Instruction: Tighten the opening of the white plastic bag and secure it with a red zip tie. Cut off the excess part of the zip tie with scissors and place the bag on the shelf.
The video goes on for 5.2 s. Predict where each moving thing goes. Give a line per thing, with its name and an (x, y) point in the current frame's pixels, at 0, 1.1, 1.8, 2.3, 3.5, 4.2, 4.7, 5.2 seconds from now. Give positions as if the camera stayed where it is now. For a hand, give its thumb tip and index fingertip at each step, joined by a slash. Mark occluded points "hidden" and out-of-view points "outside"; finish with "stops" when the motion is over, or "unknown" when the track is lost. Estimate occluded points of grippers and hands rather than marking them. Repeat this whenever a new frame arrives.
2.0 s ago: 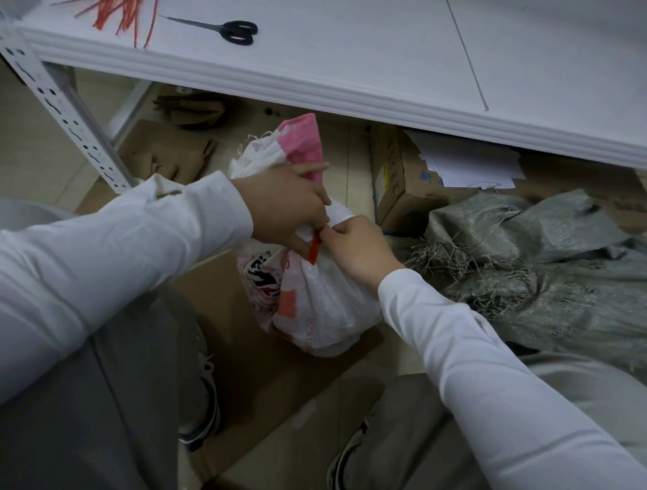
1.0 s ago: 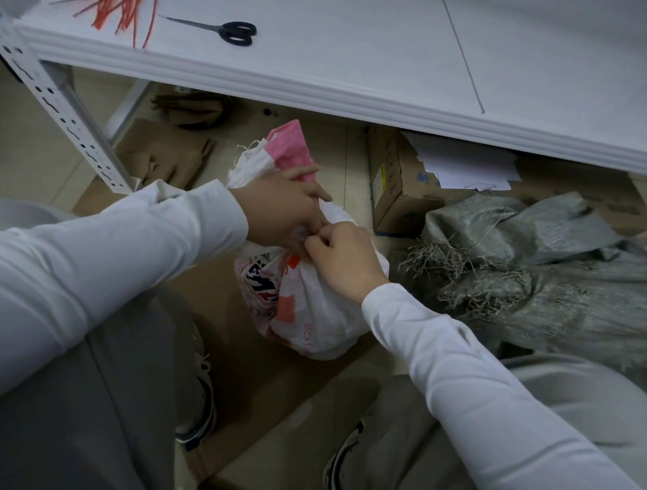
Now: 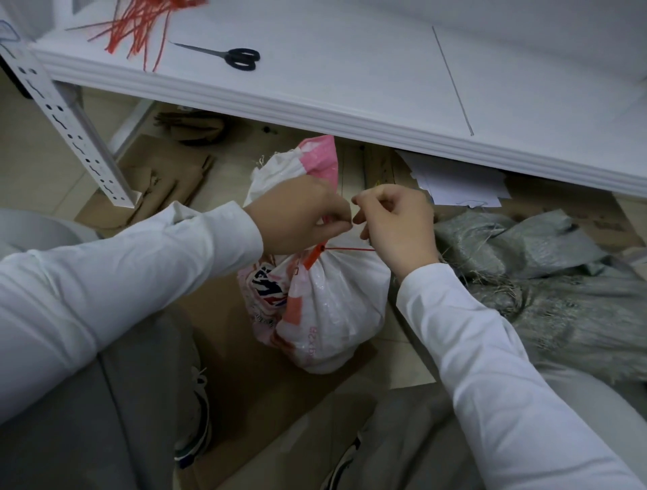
black-handled scissors: (226, 56) (216, 43) (256, 71) (370, 121) (447, 226) (393, 264) (354, 252) (347, 256)
left hand: (351, 219)/(344, 225) (246, 95)/(252, 51) (247, 94)/(250, 94) (349, 135)/(348, 142) (380, 250)/(393, 207) (352, 215)/(343, 213) (362, 227)/(348, 227) (366, 237)/(357, 238)
right hand: (361, 197)/(353, 214) (281, 117)/(265, 107) (289, 127)/(272, 121) (392, 122)/(387, 146) (413, 246)/(417, 251) (388, 288)/(405, 274) (360, 270)/(368, 250) (359, 275)/(361, 244)

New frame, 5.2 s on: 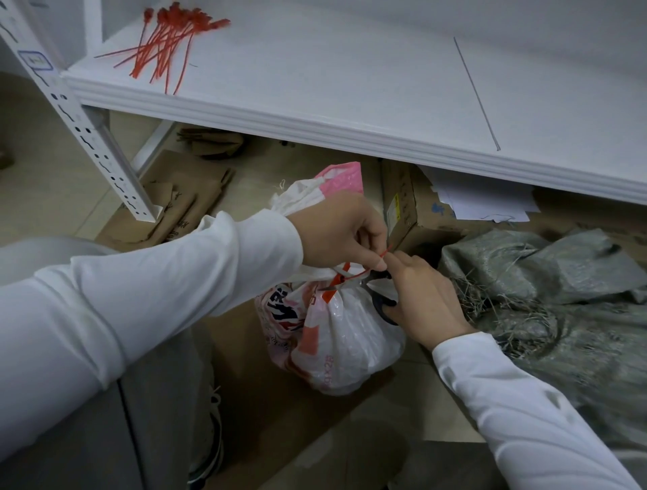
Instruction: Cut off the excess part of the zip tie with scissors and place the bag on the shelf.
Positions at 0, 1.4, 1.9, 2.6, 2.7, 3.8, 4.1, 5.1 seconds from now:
red zip tie: (335, 285) (327, 296) (324, 301) (320, 302) (320, 302) (327, 308) (334, 305) (326, 303)
black-handled scissors: (364, 282) (361, 289) (351, 293) (348, 293) (350, 292) (357, 295) (365, 293) (353, 293)
left hand: (385, 262)/(375, 264) (390, 277)/(382, 274) (389, 281)/(382, 279) (389, 281)/(380, 277) (389, 280)/(380, 277) (396, 283)/(387, 280) (400, 279)/(389, 277) (394, 277)/(385, 274)
right hand: (377, 298)/(379, 266) (381, 318)/(389, 286) (373, 310)/(380, 283) (363, 310)/(375, 288) (365, 301)/(374, 284) (375, 299)/(384, 282) (374, 291)/(388, 269) (362, 300)/(387, 288)

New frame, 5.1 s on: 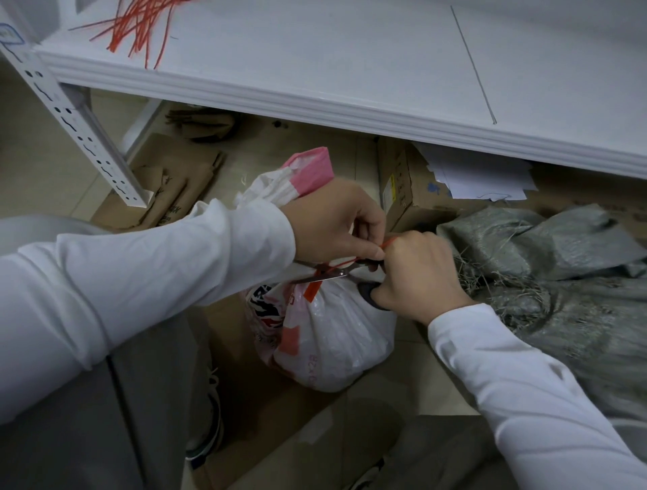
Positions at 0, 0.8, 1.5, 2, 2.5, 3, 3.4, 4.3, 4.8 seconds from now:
red zip tie: (316, 282) (319, 279) (328, 271) (317, 272) (324, 285) stops
black-handled scissors: (345, 272) (345, 270) (356, 265) (344, 266) (395, 242) (409, 147) (325, 99) (263, 34) (252, 38)
short red zip tie tail: hidden hidden hidden hidden (370, 166) (311, 103) (259, 46) (195, 13) (193, 18)
left hand: (384, 254)/(376, 251) (386, 252)/(376, 250) (384, 227)/(366, 229) (382, 236)/(369, 235) (378, 149)/(370, 156) (309, 75)/(313, 93) (255, 63)/(268, 79) (201, 37)/(202, 4) (196, 47)/(204, 44)
right hand: (354, 279)/(379, 266) (353, 282)/(374, 263) (364, 272)/(372, 248) (354, 280)/(378, 270) (390, 262)/(428, 260) (377, 173)/(406, 199) (303, 114)/(337, 151) (258, 44)/(274, 53) (250, 41)/(266, 46)

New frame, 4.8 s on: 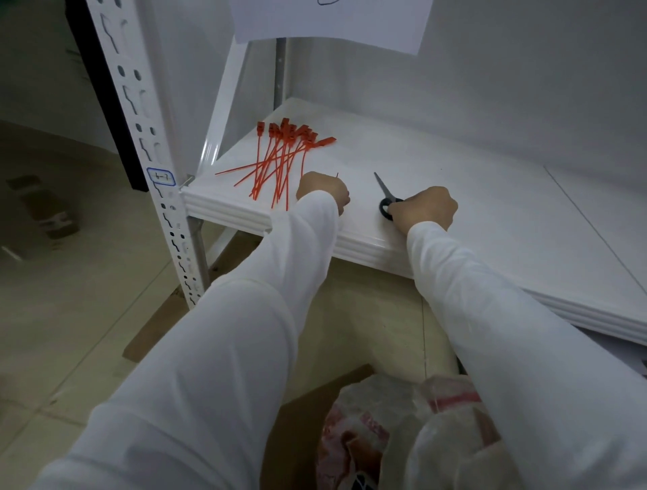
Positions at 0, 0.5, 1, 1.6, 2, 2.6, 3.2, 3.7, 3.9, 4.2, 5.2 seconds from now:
white and pink plastic bag: (404, 450) (404, 450) (404, 450) outside outside outside outside outside hidden outside outside
short red zip tie tail: (337, 176) (333, 170) (336, 179) (339, 191) (339, 191) (339, 191) (339, 191) (339, 191) (339, 191) (339, 191) hidden
left hand: (332, 199)/(335, 193) (339, 192)/(335, 185) (373, 196)/(371, 179) (591, 475)/(510, 405) outside/(565, 421) outside outside unknown
right hand: (387, 200)/(403, 207) (390, 202)/(392, 203) (420, 222)/(424, 207) (571, 476)/(540, 435) (619, 456)/(577, 438) outside/(552, 485) outside unknown

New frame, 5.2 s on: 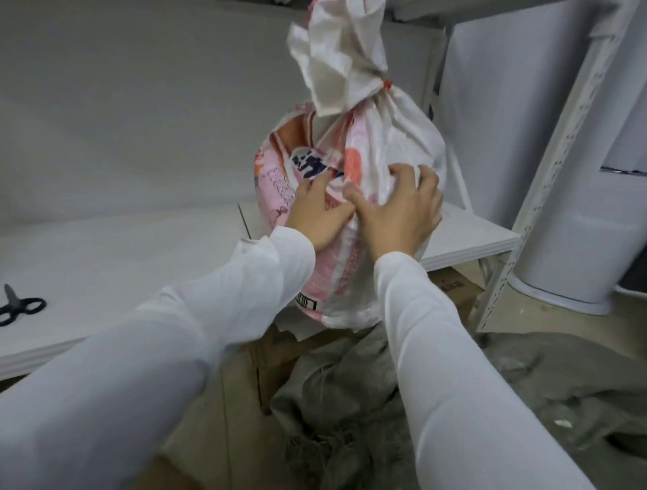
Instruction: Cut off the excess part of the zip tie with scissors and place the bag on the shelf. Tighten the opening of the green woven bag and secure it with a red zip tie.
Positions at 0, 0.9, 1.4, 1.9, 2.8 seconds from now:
white and pink plastic bag: (347, 187) (403, 170) (409, 168) (414, 171) (416, 178)
red zip tie: (386, 85) (422, 89) (428, 95) hidden hidden
green woven bag: (505, 404) (505, 404) (505, 404) (505, 404) (524, 446)
left hand: (357, 201)/(332, 166) (410, 211)/(365, 177) (402, 193)/(376, 165) (408, 215)/(395, 188) (421, 401)/(389, 353)
right hand: (347, 184)/(387, 167) (406, 224)/(423, 216) (402, 253)/(414, 244) (415, 255)/(426, 246) (418, 380)/(425, 353)

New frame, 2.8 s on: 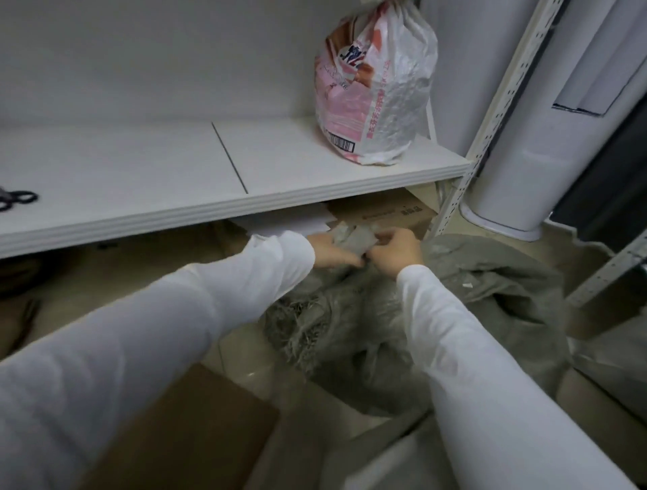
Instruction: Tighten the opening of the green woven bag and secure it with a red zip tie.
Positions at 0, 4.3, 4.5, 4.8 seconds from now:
green woven bag: (445, 318) hidden (190, 297) (207, 287)

